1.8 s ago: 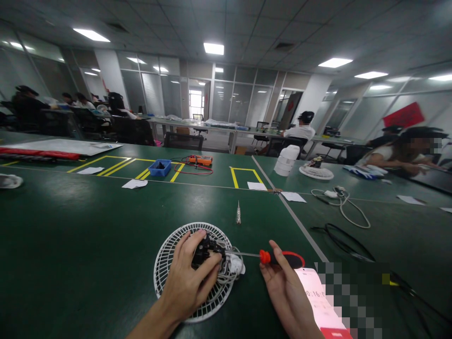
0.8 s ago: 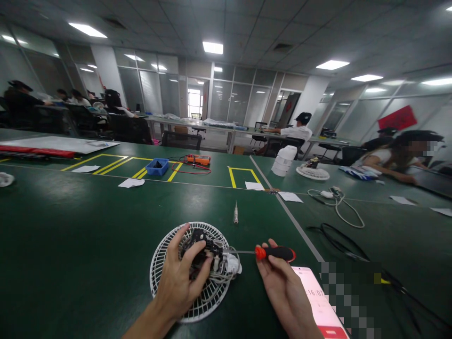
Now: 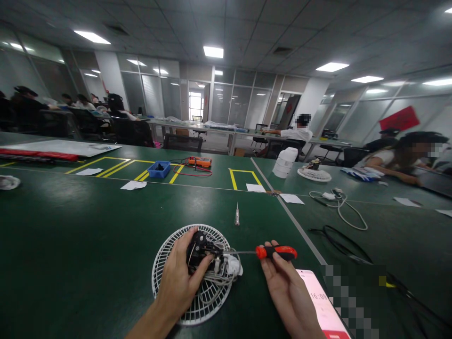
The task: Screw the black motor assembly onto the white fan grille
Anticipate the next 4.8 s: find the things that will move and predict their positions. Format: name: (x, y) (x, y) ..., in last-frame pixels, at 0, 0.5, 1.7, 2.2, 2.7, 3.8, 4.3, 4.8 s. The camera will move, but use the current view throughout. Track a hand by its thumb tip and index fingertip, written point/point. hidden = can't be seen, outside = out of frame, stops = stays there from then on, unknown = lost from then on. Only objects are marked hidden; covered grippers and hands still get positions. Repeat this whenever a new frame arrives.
left hand: (206, 255)/(192, 228) (206, 253)/(187, 225) (206, 254)/(194, 229) (206, 254)/(193, 228) (207, 253)/(193, 228) (206, 255)/(198, 229) (206, 255)/(192, 226) (207, 256)/(178, 224)
right hand: (274, 252)/(279, 244) (272, 254)/(276, 244) (274, 248)/(276, 242) (275, 247)/(274, 242) (275, 247)/(273, 241) (276, 260)/(279, 245) (275, 251)/(280, 245) (274, 250)/(281, 255)

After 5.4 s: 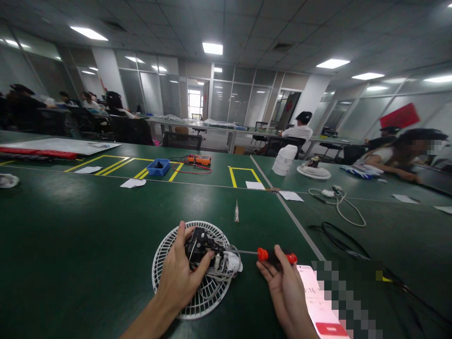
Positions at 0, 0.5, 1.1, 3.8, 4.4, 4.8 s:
white fan grille with black motor assembly: (198, 265) (197, 265) (196, 267) (67, 267) stops
red and black screwdriver: (268, 255) (270, 262) (257, 266) (264, 268) stops
left hand: (205, 251)/(178, 221) (205, 251)/(182, 221) (204, 253)/(181, 218) (156, 250)/(154, 252) (232, 286)/(236, 260) (211, 291)/(223, 267)
right hand: (272, 244)/(278, 252) (273, 245)/(280, 252) (247, 264)/(247, 249) (257, 265)/(259, 235) (256, 260)/(258, 239) (253, 255)/(254, 244)

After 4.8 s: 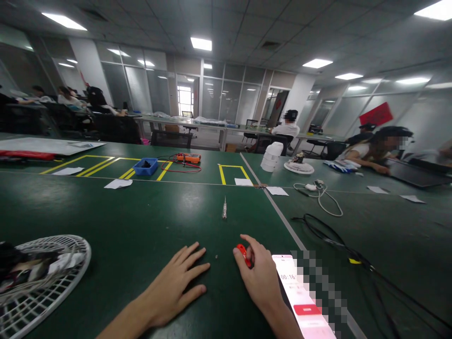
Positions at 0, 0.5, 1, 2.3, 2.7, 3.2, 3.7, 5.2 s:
white fan grille with black motor assembly: (37, 275) hidden hidden (197, 257) (195, 255) (193, 253) stops
red and black screwdriver: (245, 256) (244, 257) (244, 257) (244, 257) (244, 257) (244, 257) (247, 268) (259, 246)
right hand: (238, 248)/(240, 238) (210, 286)/(205, 262) (208, 285)/(206, 259) (249, 251)/(253, 232) (236, 269)/(230, 249) (228, 271)/(222, 255) (242, 262)/(237, 250) (274, 232)/(271, 234)

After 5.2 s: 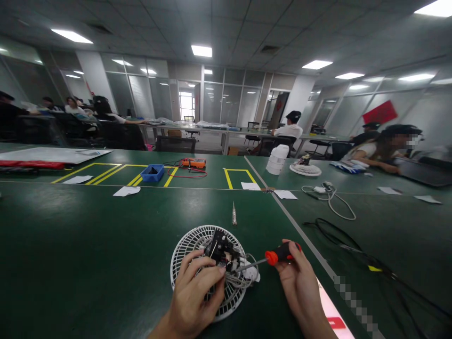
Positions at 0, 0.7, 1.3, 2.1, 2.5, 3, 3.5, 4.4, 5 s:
left hand: (217, 275)/(225, 273) (216, 271)/(219, 265) (217, 274)/(224, 268) (219, 274)/(223, 268) (218, 271)/(224, 264) (218, 271)/(225, 263) (217, 271)/(224, 261) (215, 269)/(217, 256) (220, 274)/(220, 255)
right hand: (290, 240)/(286, 242) (292, 243)/(291, 243) (296, 245)/(295, 244) (299, 245)/(300, 244) (298, 246)/(300, 243) (298, 247)/(299, 243) (298, 248)/(299, 242) (282, 248)/(285, 241) (278, 248)/(283, 245)

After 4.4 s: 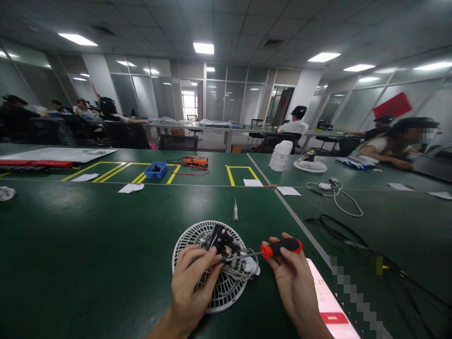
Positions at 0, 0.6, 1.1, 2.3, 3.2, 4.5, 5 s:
white fan grille with black motor assembly: (213, 262) (213, 262) (213, 262) (207, 272) (206, 272) stops
red and black screwdriver: (273, 250) (273, 251) (284, 250) (281, 250) (279, 251) (275, 252) (274, 247)
left hand: (215, 262)/(217, 249) (220, 267)/(219, 248) (218, 256)/(208, 228) (218, 256)/(211, 234) (217, 259)/(223, 242) (214, 255)/(206, 230) (216, 255)/(205, 229)
right hand: (282, 243)/(286, 236) (278, 242)/(284, 240) (288, 239)/(298, 246) (284, 238)/(294, 246) (286, 244)/(292, 243) (281, 241)/(284, 241) (284, 242)/(286, 237)

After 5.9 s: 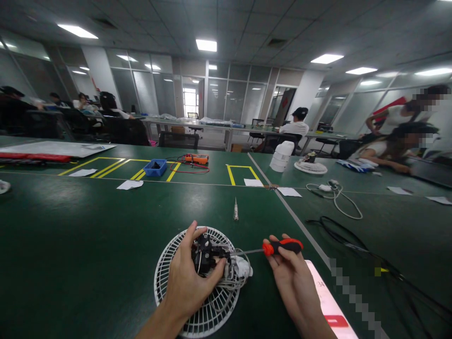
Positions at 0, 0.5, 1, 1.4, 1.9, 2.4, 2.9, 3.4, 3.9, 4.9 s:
right hand: (280, 244)/(287, 238) (278, 243)/(288, 243) (280, 241)/(287, 244) (279, 244)/(284, 243) (279, 241)/(283, 245) (280, 240)/(284, 244) (278, 243)/(282, 240) (282, 241)/(280, 237) (280, 242)/(278, 239) (264, 248)/(267, 240)

